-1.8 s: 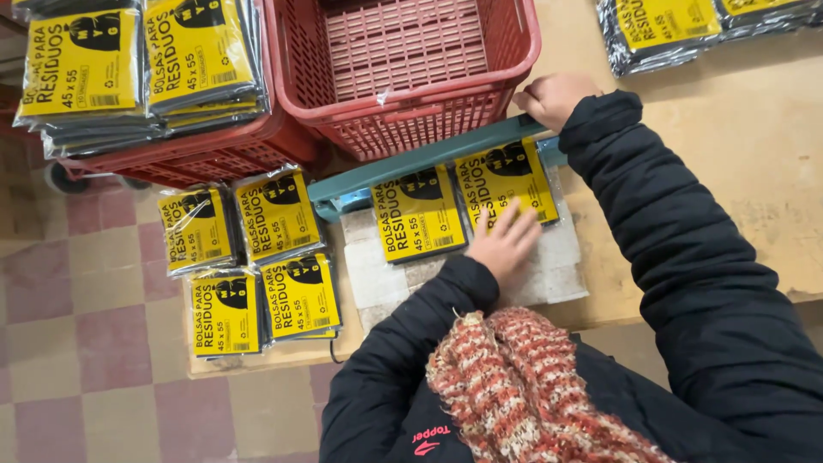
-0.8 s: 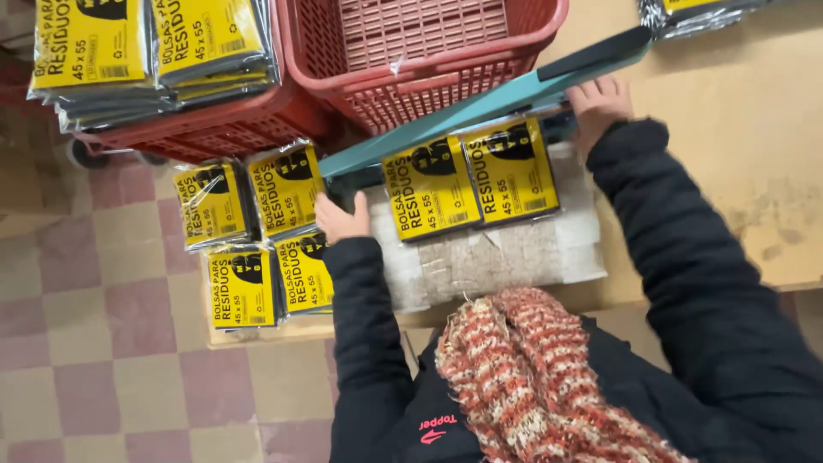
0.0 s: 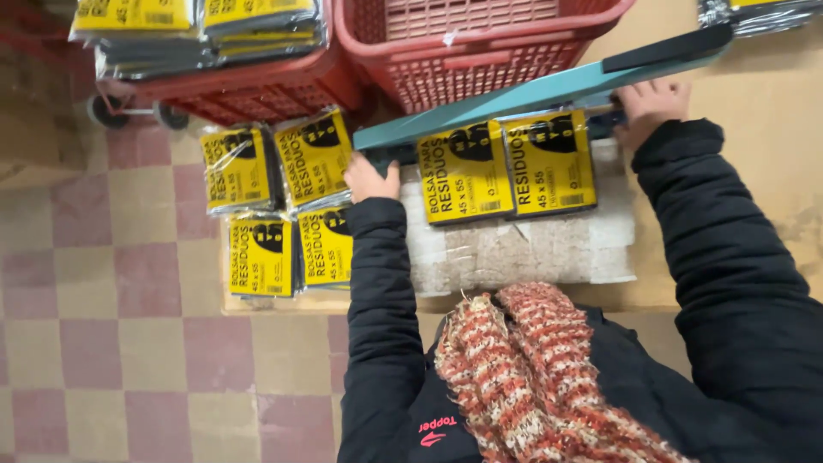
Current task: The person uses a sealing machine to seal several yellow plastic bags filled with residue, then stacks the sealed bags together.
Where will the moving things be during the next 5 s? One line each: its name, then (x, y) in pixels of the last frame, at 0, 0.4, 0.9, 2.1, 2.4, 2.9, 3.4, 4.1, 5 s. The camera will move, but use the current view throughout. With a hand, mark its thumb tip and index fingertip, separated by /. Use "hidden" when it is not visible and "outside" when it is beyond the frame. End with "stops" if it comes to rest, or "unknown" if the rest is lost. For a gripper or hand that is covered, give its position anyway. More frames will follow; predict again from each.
teal heat sealer: (508, 113) (512, 118) (514, 120) (514, 120) (514, 120) (514, 120) (514, 120) (514, 120) (473, 125)
yellow trash bag packet: (464, 174) (464, 174) (465, 179) (459, 178) (456, 181) (445, 183) stops
yellow trash bag packet: (549, 162) (549, 162) (552, 155) (556, 171) (552, 181) (561, 214) (541, 176) (554, 174) (545, 178)
left hand: (396, 165)/(353, 151) (405, 163)/(361, 150) (435, 158)/(424, 154) (498, 222)/(484, 175) (504, 193)/(485, 157) (511, 175)/(510, 175) (505, 153)/(495, 147) (544, 198)/(533, 149) (542, 212)/(533, 165)
right hand: (616, 127)/(620, 102) (616, 127)/(623, 108) (494, 156)/(509, 128) (576, 142)/(611, 121) (589, 136)/(593, 130) (619, 176)/(618, 171) (583, 121)/(599, 116) (597, 110)/(611, 114) (566, 76)/(574, 92)

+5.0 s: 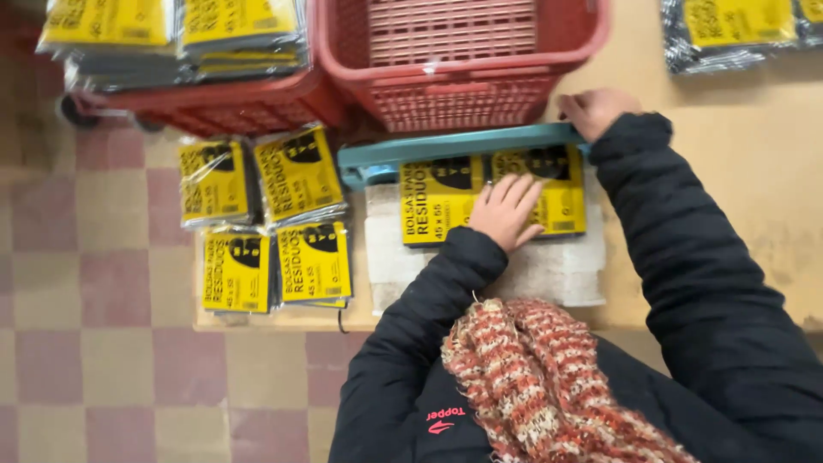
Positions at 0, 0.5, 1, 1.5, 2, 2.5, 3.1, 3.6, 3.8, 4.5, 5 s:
teal heat sealer: (469, 145) (469, 155) (478, 152) (483, 150) (486, 143) (502, 134) stops
yellow trash bag packet: (440, 201) (440, 201) (440, 201) (440, 201) (440, 201) (440, 201) (440, 201) (440, 201) (446, 180) (537, 206) (573, 226)
yellow trash bag packet: (543, 190) (543, 190) (543, 190) (543, 190) (543, 190) (544, 181) (578, 171) (524, 194) (497, 192) (559, 186) (603, 208)
yellow trash bag packet: (237, 271) (237, 271) (256, 261) (266, 261) (232, 257) (438, 260) (480, 258) stops
left hand: (536, 231)/(527, 185) (295, 260)/(300, 271) (249, 238)/(201, 232) (236, 223)/(222, 214) (191, 252)/(189, 252) (391, 207)/(390, 207) (454, 196)/(455, 190) (458, 185)/(455, 178) (448, 187)/(430, 172) (479, 169)/(476, 135) (524, 181)/(525, 174)
right hand: (559, 103)/(566, 118) (568, 113)/(574, 125) (587, 110)/(587, 126) (594, 105)/(592, 123) (597, 96)/(600, 104) (574, 159)/(598, 146) (605, 166)/(620, 155) (552, 174)/(563, 162) (523, 167)/(526, 153) (583, 193)/(608, 181) (623, 200)/(647, 189)

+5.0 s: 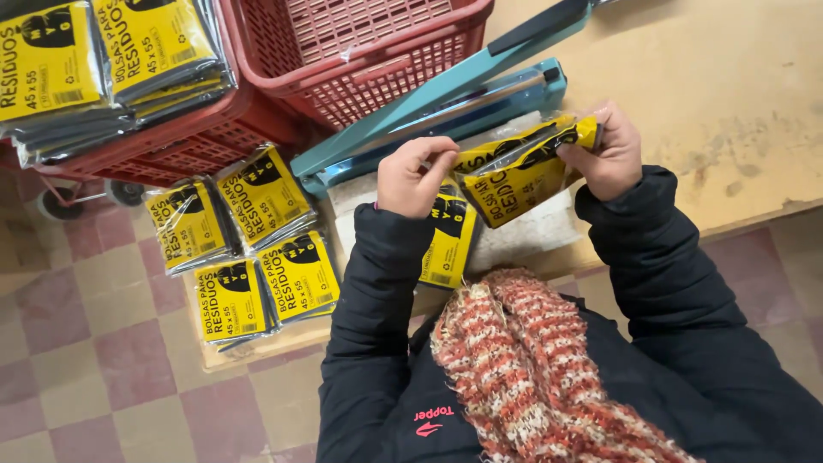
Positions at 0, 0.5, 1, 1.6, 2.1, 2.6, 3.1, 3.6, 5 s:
teal heat sealer: (431, 113) (431, 113) (431, 113) (431, 113) (431, 113) (431, 113) (431, 113) (431, 113) (409, 139)
yellow trash bag packet: (521, 162) (611, 147) (559, 145) stops
yellow trash bag packet: (446, 239) (419, 242) (426, 244) (384, 239) (385, 261) (397, 206) (400, 190) (404, 187) (392, 194)
yellow trash bag packet: hidden (436, 196) (436, 196) (445, 230) (487, 227) (498, 174) (491, 157) stops
left hand: (452, 155)/(452, 148) (389, 199)/(387, 194) (401, 216)/(372, 204) (338, 210)/(337, 207) (332, 235)/(331, 238) (350, 192)/(341, 194) (349, 182)/(341, 180) (404, 187)/(376, 158) (481, 221)/(484, 183)
right hand: (562, 147)/(580, 131) (634, 132)/(646, 114) (481, 196)/(482, 184) (469, 212)/(480, 198) (511, 182)/(523, 177) (529, 124)/(535, 105) (520, 98)/(535, 93) (462, 162)/(453, 137) (476, 82)/(490, 84)

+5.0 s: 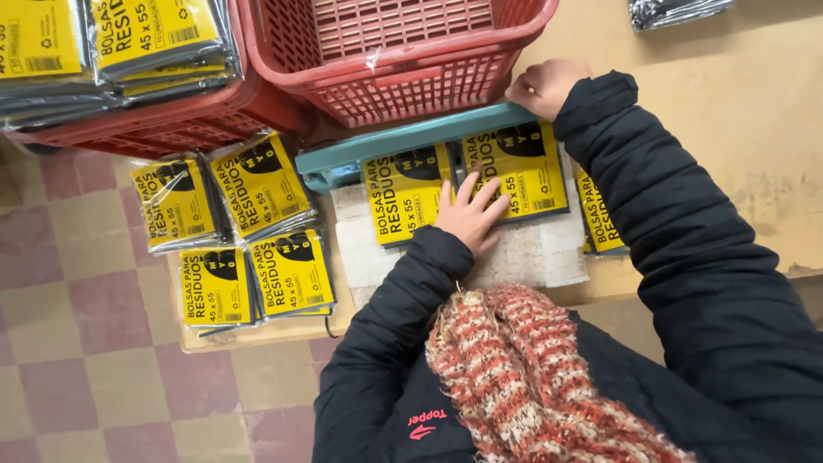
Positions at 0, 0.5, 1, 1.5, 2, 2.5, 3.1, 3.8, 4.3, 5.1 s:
teal heat sealer: (431, 139) (427, 147) (428, 138) (439, 132) (453, 123) stops
yellow trash bag packet: (409, 195) (409, 195) (409, 195) (409, 195) (420, 181) (438, 192) (516, 214) hidden hidden hidden
yellow trash bag packet: (517, 171) (517, 171) (517, 171) (517, 171) (517, 171) (503, 154) (525, 189) (607, 196) (596, 196) (621, 196)
left hand: (494, 232)/(504, 195) (333, 238)/(340, 251) (256, 249)/(245, 256) (274, 209)/(249, 216) (413, 186)/(376, 175) (421, 180)/(402, 173) (487, 188)/(479, 173) (602, 294)/(600, 293) (609, 284)/(603, 281) (274, 207)/(261, 213)
right hand: (510, 89)/(523, 93) (507, 111)/(521, 103) (512, 103)/(527, 98) (516, 94)/(531, 90) (591, 87)/(581, 91) (525, 145)/(549, 124) (561, 171)/(567, 160) (640, 185)/(658, 187) (627, 182)/(635, 187) (304, 226)/(286, 218)

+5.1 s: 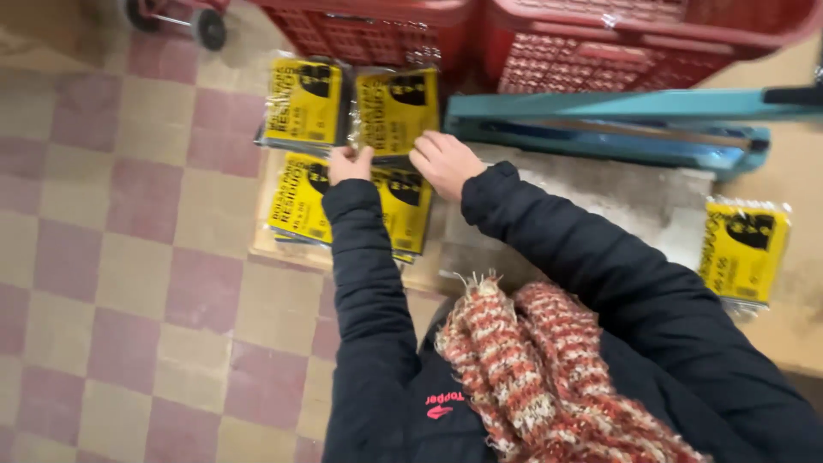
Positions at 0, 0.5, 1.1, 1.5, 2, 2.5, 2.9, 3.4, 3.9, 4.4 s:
teal heat sealer: (611, 125) (611, 125) (611, 125) (611, 125) (611, 125) (602, 117) (601, 117) (598, 118) (595, 117) (618, 116)
yellow trash bag packet: (396, 112) (390, 116) (408, 116) (588, 181) (603, 162) (584, 160) (592, 161) stops
yellow trash bag packet: hidden hidden hidden (397, 102) (397, 102) (397, 102) (397, 102) (378, 111) (407, 102) (531, 207)
left hand: (368, 148)/(350, 149) (369, 128)/(364, 147) (377, 150)/(366, 140) (532, 164)/(528, 166) (532, 126)/(517, 128) (528, 125)/(519, 129) (389, 99)/(356, 107) (337, 77)/(330, 86) (370, 91)/(365, 81) (488, 170)/(484, 169)
right hand: (429, 170)/(418, 155) (415, 161)/(409, 154) (454, 174)/(457, 132) (612, 173)/(609, 162) (646, 135)/(657, 139) (621, 97)/(633, 97) (618, 102)/(621, 93) (614, 101)/(619, 89) (618, 93)/(619, 87) (646, 96)/(644, 82)

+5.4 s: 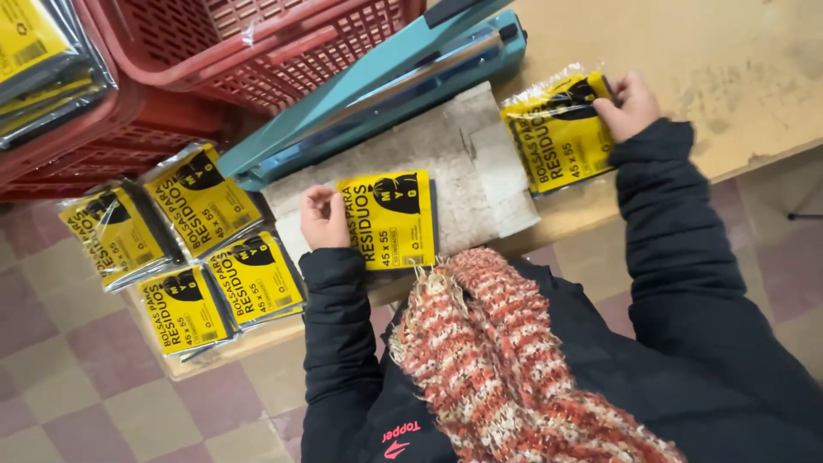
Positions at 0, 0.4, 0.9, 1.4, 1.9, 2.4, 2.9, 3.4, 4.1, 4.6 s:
teal heat sealer: (373, 95) (373, 95) (373, 95) (372, 114) (366, 110) (357, 111) stops
yellow trash bag packet: (387, 221) (400, 194) (383, 165) (366, 176) (368, 169) (368, 169) (394, 153) (531, 109) (563, 111) (563, 111)
yellow trash bag packet: (202, 198) (202, 198) (202, 198) (202, 198) (217, 196) (181, 199) (297, 270) (386, 234) (377, 160) (383, 157)
left hand: (339, 196)/(329, 193) (347, 172)/(336, 174) (329, 143)/(322, 152) (310, 155)/(308, 171) (164, 194)/(151, 208) (121, 212)/(120, 213) (231, 292)/(229, 294) (328, 238)/(324, 239) (314, 149)/(302, 158) (314, 155)/(305, 162)
right hand: (595, 100)/(613, 89) (427, 135)/(428, 129) (346, 108)/(348, 100) (349, 97)/(361, 83) (352, 98)/(362, 75) (351, 85)/(357, 69) (407, 130)/(416, 102) (562, 87)/(568, 73) (416, 99)/(420, 95) (352, 84)/(359, 71)

